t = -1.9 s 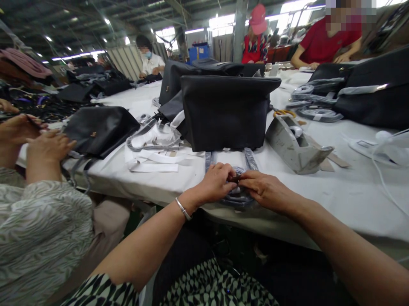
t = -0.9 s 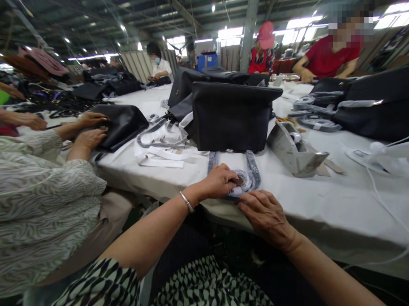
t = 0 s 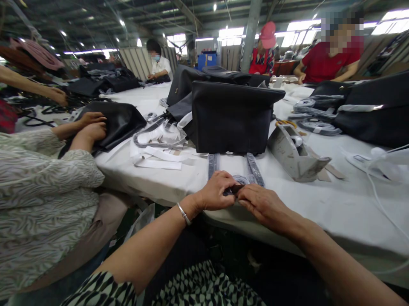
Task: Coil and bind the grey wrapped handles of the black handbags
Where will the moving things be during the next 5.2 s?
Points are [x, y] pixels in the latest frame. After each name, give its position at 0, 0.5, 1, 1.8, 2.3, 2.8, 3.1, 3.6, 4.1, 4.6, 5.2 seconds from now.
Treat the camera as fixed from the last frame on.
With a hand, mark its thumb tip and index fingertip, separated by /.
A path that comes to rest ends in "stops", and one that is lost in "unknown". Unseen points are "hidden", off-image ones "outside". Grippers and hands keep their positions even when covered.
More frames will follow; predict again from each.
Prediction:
black handbag with grey wrapped handles: [234, 117] [234, 117] [234, 117] [234, 117] [234, 117] [233, 112] [231, 98] [230, 107] stops
coiled grey wrapped strap: [236, 185] [237, 188] [236, 187] [237, 186] [236, 188] [238, 186] [231, 167] [229, 169] [229, 173] stops
left hand: [234, 199]/[240, 191] [234, 205]/[242, 189] [235, 204]/[242, 186] [239, 201]/[239, 178] [239, 200]/[240, 196] [239, 196]/[239, 199] [229, 180]/[234, 175] [230, 181]/[230, 160] [227, 182]/[229, 170] [228, 184]/[228, 179] [229, 182]/[230, 177]
right hand: [242, 200]/[240, 203] [253, 211]/[243, 209] [253, 205]/[240, 204] [248, 209]/[242, 199] [246, 117]/[254, 86] [235, 85]/[240, 83] [232, 72]/[248, 74] [232, 171]/[231, 171] [231, 165]/[232, 171] [232, 164]/[233, 168] [229, 169]/[227, 172]

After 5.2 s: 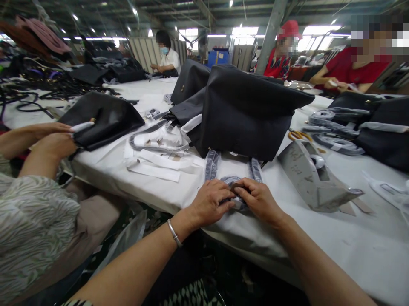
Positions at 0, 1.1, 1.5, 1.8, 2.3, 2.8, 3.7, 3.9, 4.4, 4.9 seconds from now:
left hand: [235, 204]/[236, 198] [230, 200]/[226, 192] [230, 197]/[229, 196] [224, 195]/[229, 195] [223, 197]/[228, 197] [224, 207]/[228, 199] [228, 205]/[232, 198] stops
right hand: [236, 188]/[233, 191] [237, 197]/[232, 198] [237, 197]/[229, 198] [237, 201]/[228, 201] [233, 214]/[225, 205] [234, 213]/[225, 207] [235, 209]/[226, 208] [307, 192]/[300, 182] [334, 172]/[333, 185] [368, 171]/[361, 175]

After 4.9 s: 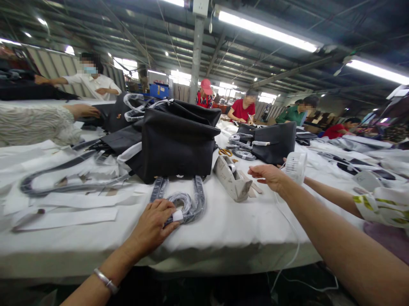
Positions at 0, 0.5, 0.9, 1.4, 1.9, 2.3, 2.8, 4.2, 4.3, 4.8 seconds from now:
coiled grey wrapped strap: [179, 206] [180, 206] [177, 206] [178, 206] [176, 208] [178, 207] [179, 207] [160, 205] [160, 203] [160, 200]
left hand: [177, 221]/[177, 214] [177, 222]/[177, 214] [179, 222]/[176, 214] [179, 224]/[174, 215] [178, 221]/[179, 204] [176, 221]/[178, 214] [178, 221]/[176, 215] [161, 211]/[167, 210] [160, 210]/[167, 209] [159, 203]/[164, 202]
right hand: [249, 169]/[248, 172] [249, 191]/[248, 194] [241, 201]/[244, 207] [174, 224]/[176, 231] [177, 218]/[177, 230] [176, 225]/[179, 230] [177, 229]/[183, 231] [165, 207]/[170, 215] [166, 206]/[169, 214] [164, 203]/[172, 209]

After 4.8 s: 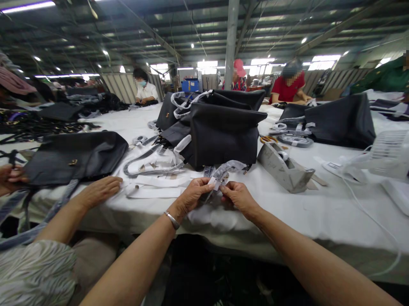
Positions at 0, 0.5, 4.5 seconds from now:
black handbag with grey wrapped handles: [226, 135] [226, 137] [237, 120]
left hand: [215, 185]/[218, 186] [218, 189]/[221, 188] [248, 102]/[247, 111]
right hand: [218, 186]/[224, 193] [219, 190]/[224, 192] [279, 99]/[254, 112]

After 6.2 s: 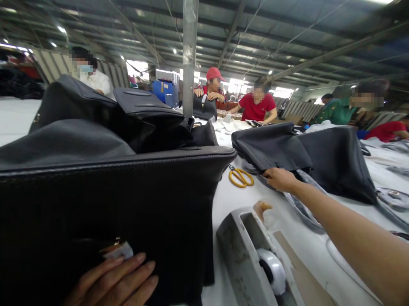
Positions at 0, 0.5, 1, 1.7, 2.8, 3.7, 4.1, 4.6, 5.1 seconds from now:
black handbag with grey wrapped handles: hidden hidden [92, 231] hidden hidden hidden [85, 243] [98, 231] [106, 222]
coiled grey wrapped strap: hidden hidden [256, 158] hidden outside stops
right hand: [269, 181]/[263, 178] [250, 169]/[246, 170] [260, 147]/[261, 152] unknown

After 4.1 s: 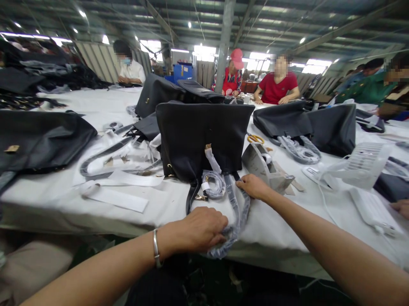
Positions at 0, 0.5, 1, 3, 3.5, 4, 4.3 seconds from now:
black handbag with grey wrapped handles: [203, 139] [202, 140] [203, 139] [212, 145] [216, 133] [216, 133] [220, 132]
left hand: [222, 243]/[219, 235] [208, 243]/[210, 239] [186, 222]/[180, 225] [193, 173]/[187, 177] [192, 172]/[185, 173] [187, 173]/[180, 171] [191, 178]/[181, 173]
right hand: [236, 183]/[242, 190] [233, 167]/[238, 173] [233, 166]/[238, 169] [237, 232]/[246, 234] [226, 226]/[233, 220] [226, 211]/[229, 214] [217, 189]/[219, 192]

